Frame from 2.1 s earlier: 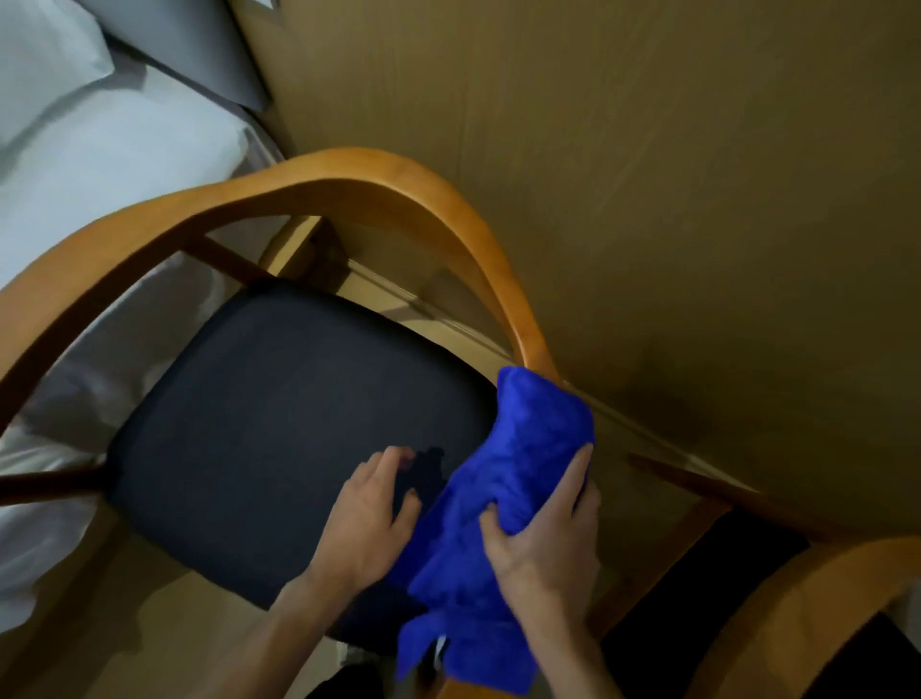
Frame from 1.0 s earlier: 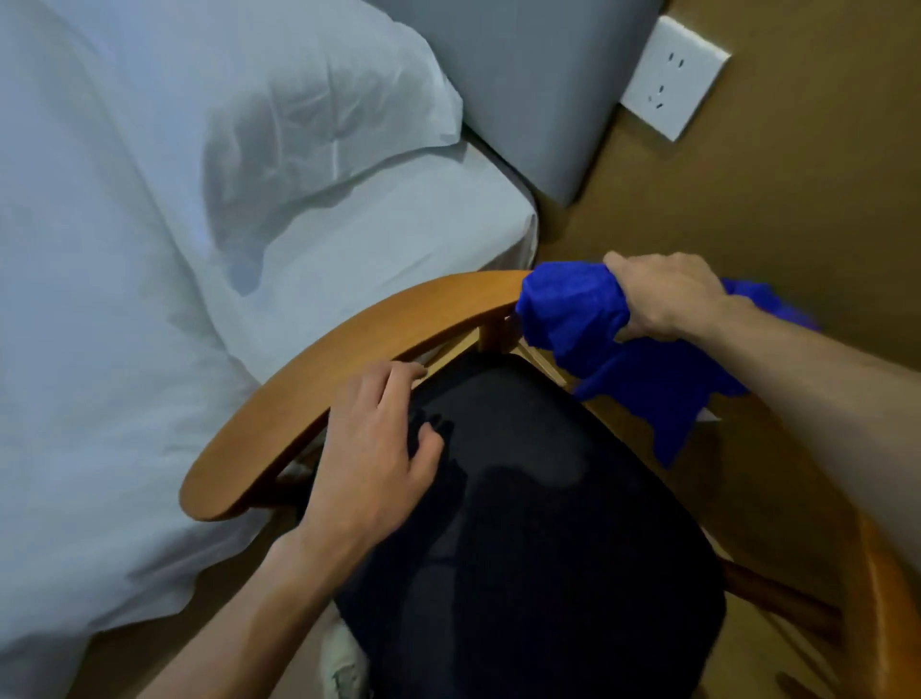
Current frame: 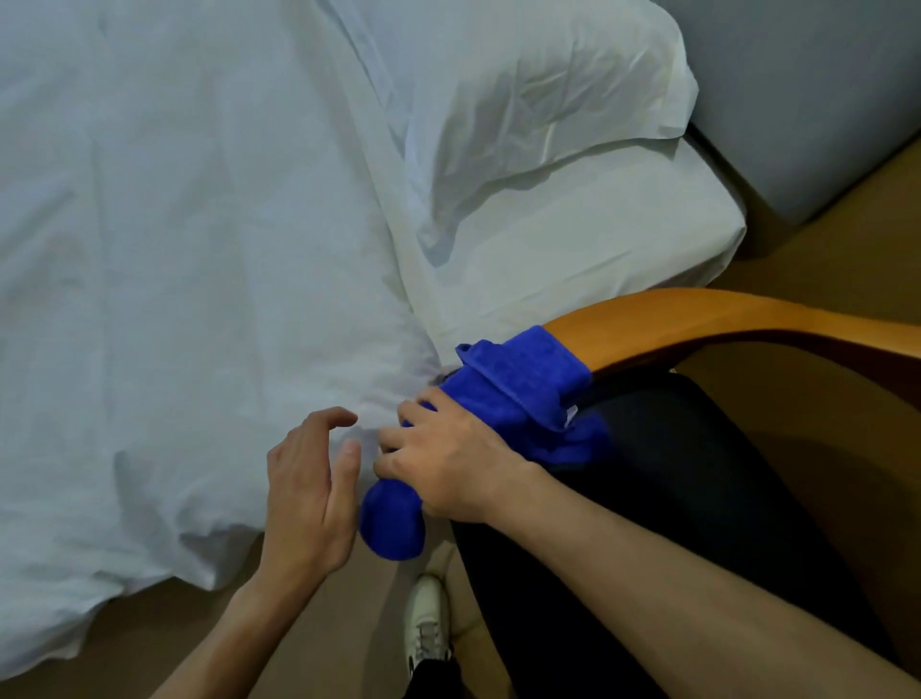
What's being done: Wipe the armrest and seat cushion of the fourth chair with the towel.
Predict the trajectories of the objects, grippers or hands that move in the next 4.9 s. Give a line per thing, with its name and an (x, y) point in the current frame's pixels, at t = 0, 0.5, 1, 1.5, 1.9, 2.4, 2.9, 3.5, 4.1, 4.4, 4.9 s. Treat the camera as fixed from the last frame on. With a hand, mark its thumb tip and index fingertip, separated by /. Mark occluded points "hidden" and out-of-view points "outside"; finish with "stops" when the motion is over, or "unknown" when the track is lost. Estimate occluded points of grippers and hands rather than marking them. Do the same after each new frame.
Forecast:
blue towel: (497, 404) (500, 397) (506, 398) (566, 361) (670, 342) (538, 379) (643, 336) (916, 399) outside outside outside
left hand: (350, 435)/(358, 416) (387, 404)/(396, 376) (371, 407)/(384, 391) (464, 386)/(459, 366) (461, 373)/(456, 349) (448, 344)/(448, 340) (556, 371)/(548, 341) (688, 429)/(687, 371) (720, 529)/(736, 458) (830, 664)/(854, 593) outside
right hand: (401, 481)/(378, 474) (489, 440)/(456, 367) (409, 495)/(380, 450) (556, 403)/(542, 319) (649, 366)/(672, 285) (482, 445)/(457, 358) (641, 374)/(643, 287) (899, 429)/outside outside outside outside

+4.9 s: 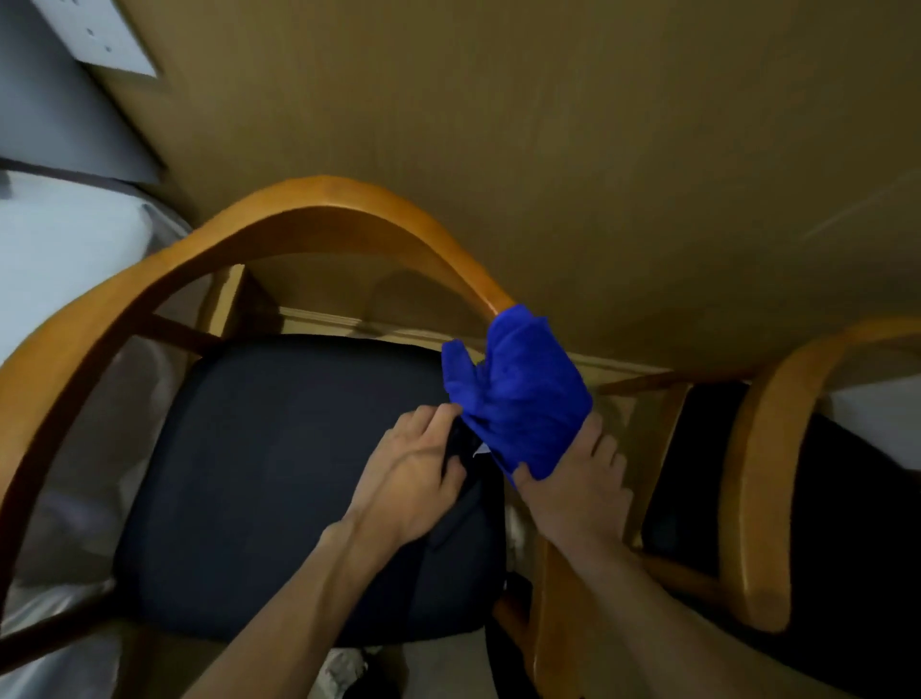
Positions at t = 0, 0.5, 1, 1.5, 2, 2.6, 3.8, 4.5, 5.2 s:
blue towel: (524, 392) (556, 535) (552, 564) (549, 549) (531, 398) (465, 300) (174, 289) (2, 478) outside
left hand: (459, 454)/(465, 404) (493, 518)/(501, 466) (482, 600)/(499, 545) (488, 565)/(483, 521) (429, 436)/(421, 409) (344, 357)/(334, 341) (90, 405)/(19, 370) outside outside
right hand: (513, 462)/(594, 413) (485, 643)/(606, 586) (582, 649)/(587, 600) (502, 575)/(611, 522) (502, 426)/(566, 372) (459, 316)/(473, 276) (187, 309)/(157, 264) (30, 501)/outside outside

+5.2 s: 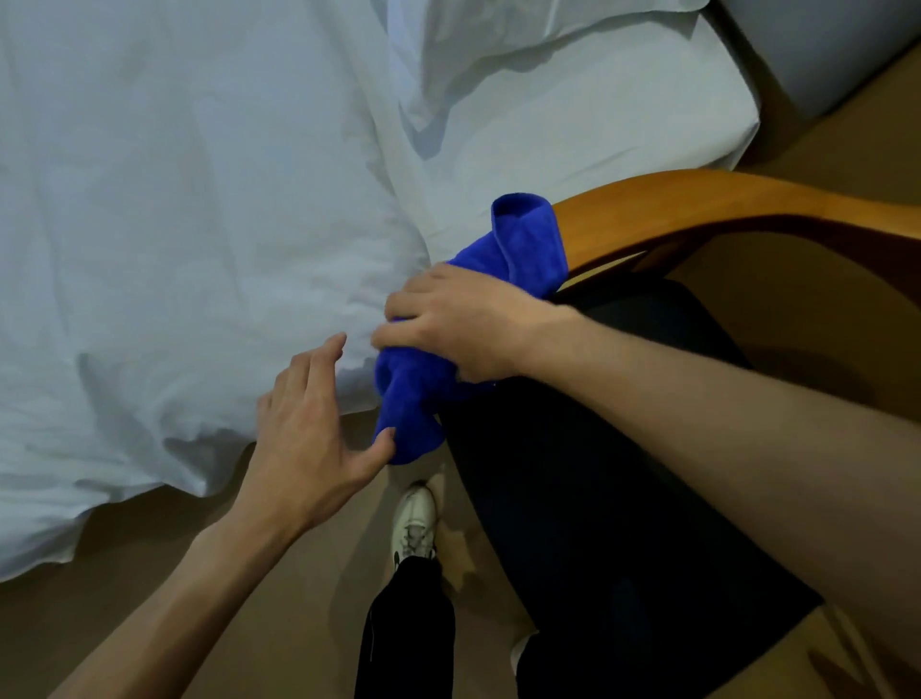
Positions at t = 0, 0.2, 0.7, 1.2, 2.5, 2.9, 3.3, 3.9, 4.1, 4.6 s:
blue towel: (468, 310) (502, 292) (568, 259) (640, 238) outside outside outside outside outside outside
left hand: (398, 431)/(345, 338) (438, 401)/(381, 302) (513, 316)/(493, 227) (598, 271)/(603, 188) outside outside outside outside outside outside
right hand: (446, 356)/(386, 339) (513, 316)/(452, 251) (581, 272)/(532, 201) (688, 256)/(663, 159) outside outside outside outside outside outside

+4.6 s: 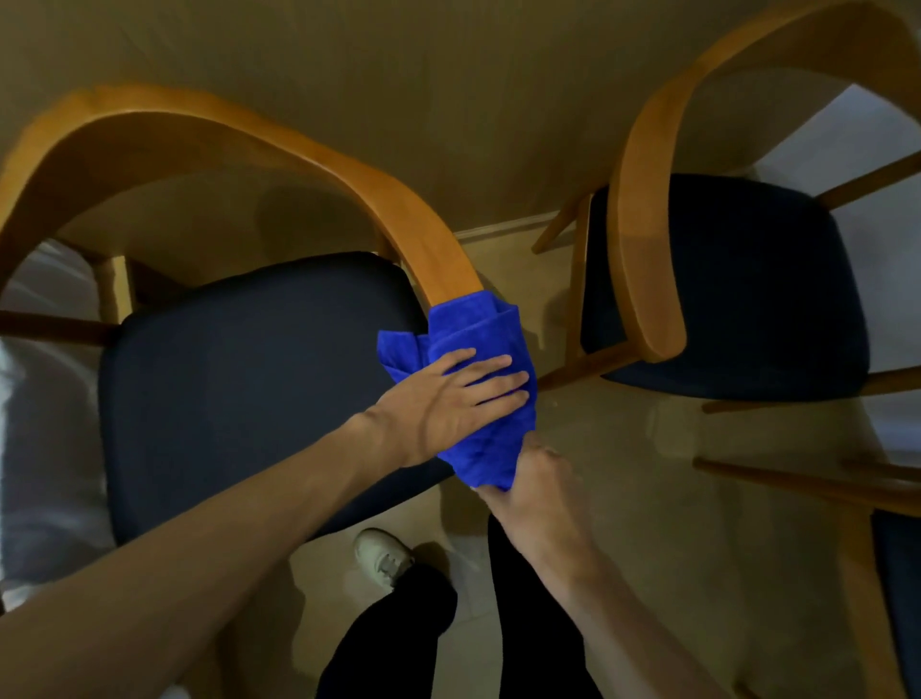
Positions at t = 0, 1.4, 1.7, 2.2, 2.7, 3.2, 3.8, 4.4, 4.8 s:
blue towel: (475, 378) (315, 200) (173, 157) outside outside (23, 649) (163, 484) (183, 405) outside
left hand: (450, 428)/(524, 384) (257, 138)/(275, 111) (71, 136)/(51, 90) outside outside outside (179, 572)/(156, 555) (129, 432)/(130, 426) outside
right hand: (473, 471)/(510, 445) (339, 210)/(343, 162) (217, 144)/(189, 96) (43, 247)/outside outside (27, 653)/outside (208, 428)/(185, 417) (221, 352)/(188, 319) (86, 165)/(13, 127)

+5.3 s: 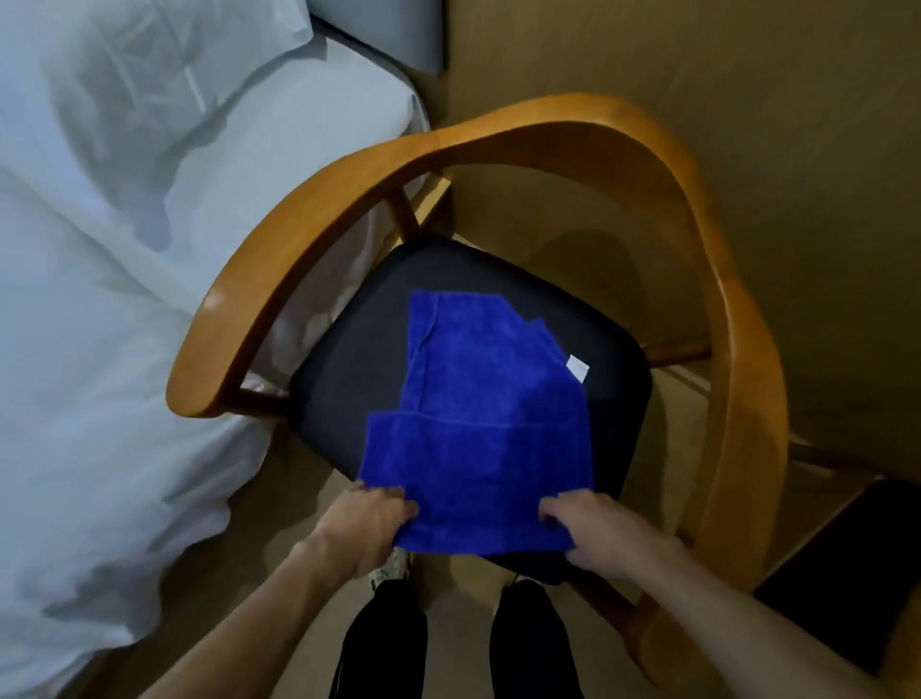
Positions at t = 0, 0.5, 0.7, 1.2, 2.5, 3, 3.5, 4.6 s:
blue towel: (482, 425) (487, 394) (487, 391) (500, 369) (435, 326) (428, 334) (452, 263) (375, 394)
left hand: (402, 534)/(421, 513) (408, 390)/(434, 338) (413, 462)/(439, 410) (434, 357)/(444, 343) (364, 333)/(375, 314) (343, 347)/(342, 317) (339, 345)/(337, 321) (318, 429)/(321, 395)
right hand: (562, 550)/(534, 522) (585, 412)/(581, 364) (547, 466)/(549, 428) (548, 456)/(564, 418) (386, 362)/(402, 324) (410, 378)/(391, 323) (429, 266)/(442, 229) (357, 423)/(343, 391)

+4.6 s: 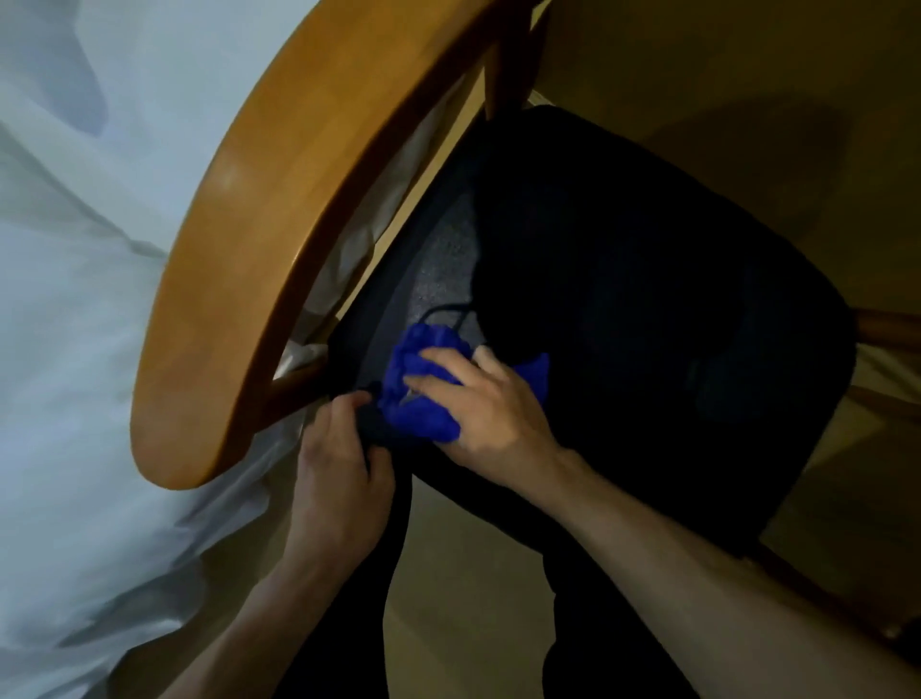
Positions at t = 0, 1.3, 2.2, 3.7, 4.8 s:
blue towel: (453, 379) (496, 194) (578, 171) (506, 495) (670, 383)
left hand: (378, 441)/(379, 391) (335, 372)/(336, 342) (393, 461)/(387, 406) (355, 494)/(344, 442) (508, 460)/(513, 407)
right hand: (429, 424)/(407, 373) (444, 179)/(465, 129) (546, 187)/(572, 107) (499, 541)/(450, 517) (664, 407)/(644, 325)

